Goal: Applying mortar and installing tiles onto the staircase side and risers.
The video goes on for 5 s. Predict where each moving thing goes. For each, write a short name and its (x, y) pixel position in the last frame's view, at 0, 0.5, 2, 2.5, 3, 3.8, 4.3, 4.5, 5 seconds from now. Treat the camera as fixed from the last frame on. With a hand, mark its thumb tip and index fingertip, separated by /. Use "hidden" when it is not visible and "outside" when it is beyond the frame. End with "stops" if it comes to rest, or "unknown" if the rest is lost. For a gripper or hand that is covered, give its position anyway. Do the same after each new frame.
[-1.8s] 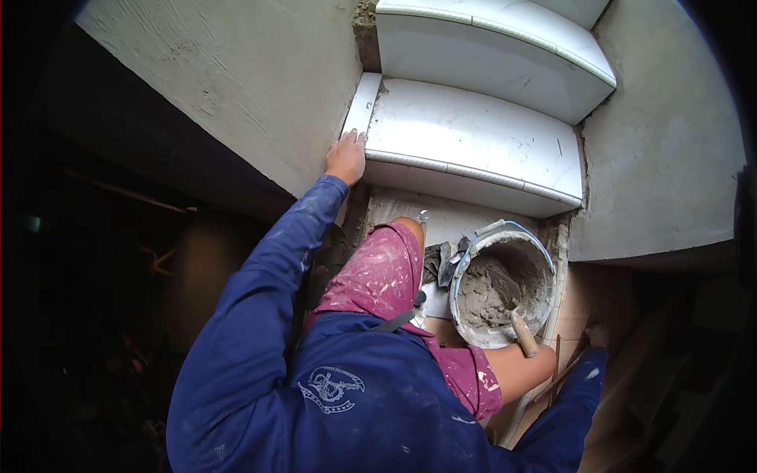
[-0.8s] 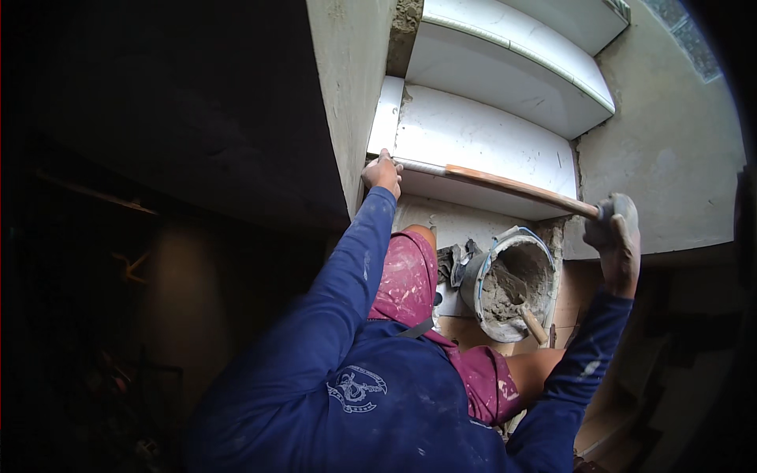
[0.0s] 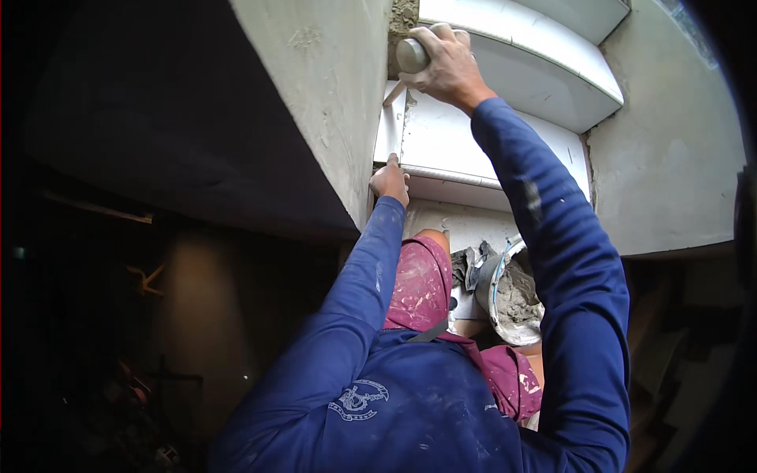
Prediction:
rubber mallet with wooden handle: (409, 65) (414, 63) (410, 68) (413, 68) (409, 68) (396, 76) (399, 65) (400, 66) (405, 56)
right hand: (409, 71)/(415, 31) (413, 68)/(415, 28) (409, 76)/(410, 35) (411, 74)/(416, 41) (410, 75)/(413, 44) (400, 89)/(398, 52) (399, 79)/(405, 46) (402, 75)/(409, 43) (402, 52)/(408, 24)

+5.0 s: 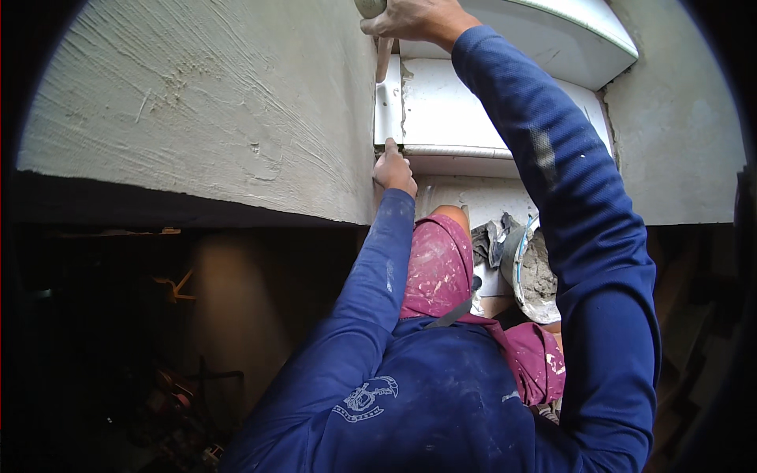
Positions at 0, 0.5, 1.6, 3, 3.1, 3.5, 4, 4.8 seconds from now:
rubber mallet with wooden handle: (381, 26) (382, 29) (398, 35) (397, 26) (404, 21) (417, 48) (422, 38) (439, 34)
left hand: (390, 137)/(399, 150) (390, 139)/(400, 151) (389, 141)/(401, 153) (399, 133)/(405, 142) (403, 135)/(410, 145) (408, 129)/(416, 138) (417, 127)/(426, 136) (429, 124)/(429, 133)
right hand: (375, 23)/outside (372, 15)/outside (380, 18)/outside (387, 7)/outside (404, 11)/outside (429, 27)/(414, 10) (434, 32)/(420, 6) (434, 31)/(433, 23)

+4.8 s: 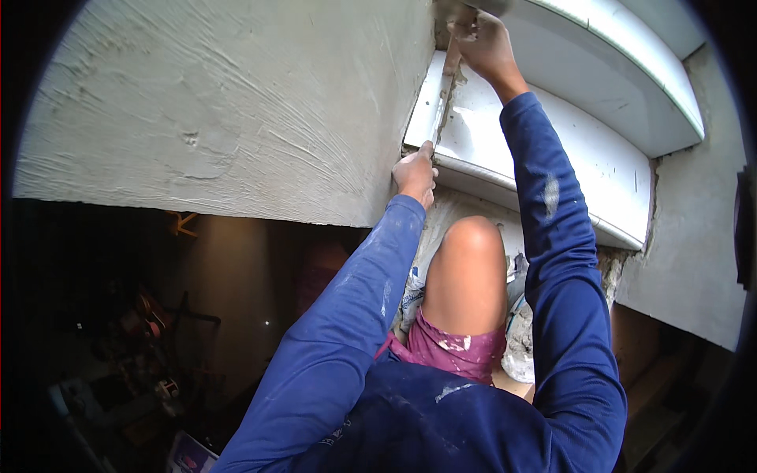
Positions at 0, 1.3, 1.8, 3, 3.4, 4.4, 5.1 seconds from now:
rubber mallet with wooden handle: (461, 26) (460, 28) (460, 42) (464, 59) (427, 50) (434, 43) (451, 38)
right hand: (453, 21)/(457, 11) (436, 48)/(443, 42) (430, 64)/(438, 60) (425, 85)/(435, 74) (408, 79)/(416, 77) (412, 78)/(419, 75) (422, 66)/(431, 60)

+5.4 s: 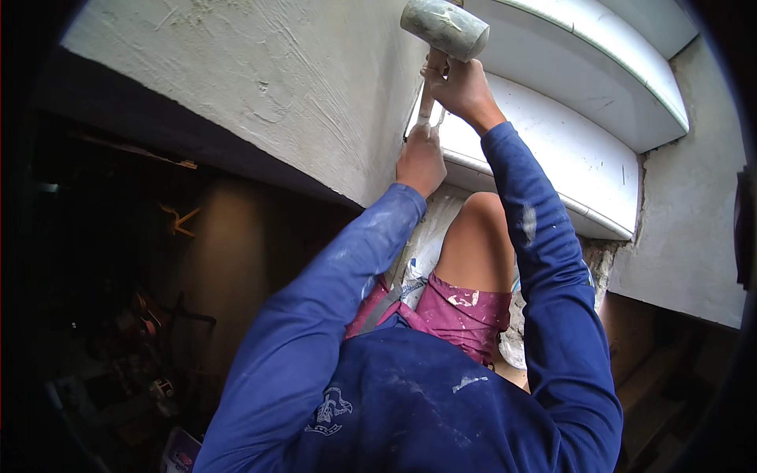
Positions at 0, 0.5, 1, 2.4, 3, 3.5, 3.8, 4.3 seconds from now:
rubber mallet with wooden handle: (441, 43) (450, 31) (445, 32) (442, 21) (439, 17) (440, 29) (447, 33) (439, 32)
left hand: (436, 149)/(431, 132) (432, 143)/(427, 126) (430, 117)/(426, 120) (428, 119)/(427, 121) (428, 120)/(427, 121) (428, 115)/(426, 118) (427, 117)/(424, 118) (421, 133)/(416, 133)
right hand: (427, 72)/(435, 67) (428, 51)/(435, 44) (444, 32)/(444, 20) (440, 24)/(440, 11) (433, 22)/(437, 15) (433, 29)/(436, 22) (435, 34)/(438, 25) (433, 41)/(436, 38)

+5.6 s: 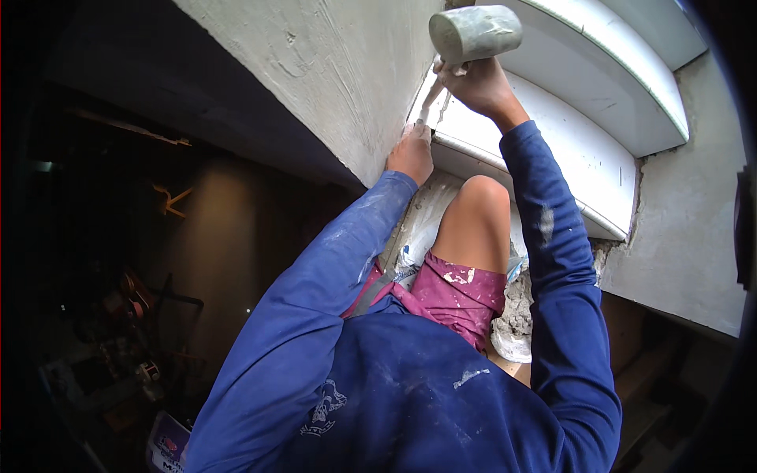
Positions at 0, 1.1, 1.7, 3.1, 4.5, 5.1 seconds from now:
rubber mallet with wooden handle: (466, 47) (472, 53) (462, 23) (466, 9) (556, 124) (566, 138)
left hand: (422, 144)/(426, 127) (429, 128)/(430, 137) (402, 122)/(410, 125) (411, 120)/(413, 123) (437, 139)/(442, 140) (435, 226)/(451, 189)
right hand: (443, 74)/(442, 61) (440, 66)/(440, 55) (441, 48)/(442, 45) (455, 28)/(452, 20) (563, 140)/(569, 124) (474, 67)/(460, 48)

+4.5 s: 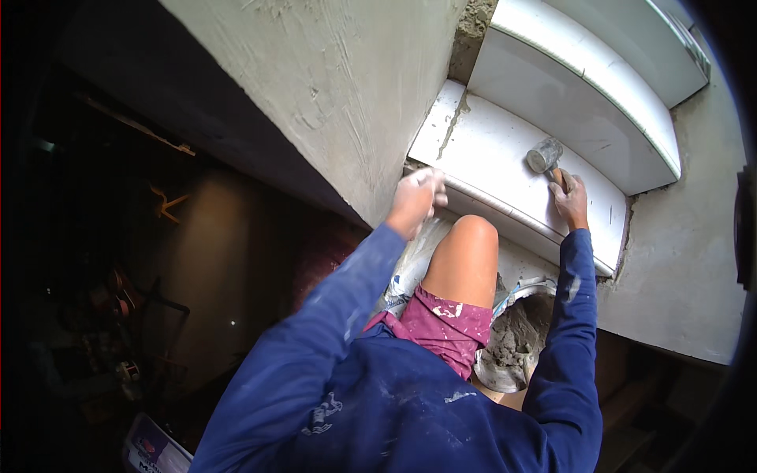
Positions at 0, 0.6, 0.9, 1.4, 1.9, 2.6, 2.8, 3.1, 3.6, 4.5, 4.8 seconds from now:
rubber mallet with wooden handle: (551, 168) (560, 182) stops
left hand: (438, 179)/(442, 180) (431, 265)/(448, 230) (433, 264)/(449, 228) (432, 266)/(452, 230) (422, 265)/(443, 230) (386, 296)/(400, 276) (385, 282)/(398, 263) (418, 249)/(421, 232) (429, 197)/(403, 161) (428, 196)/(422, 166) (430, 196)/(425, 161)
right hand: (557, 183)/(564, 167) (478, 108)/(467, 87) (483, 118)/(467, 97) (476, 147)/(456, 125) (454, 162)/(443, 144) (473, 177)/(463, 159) (545, 233)/(534, 202) (516, 337)/(524, 308) stops

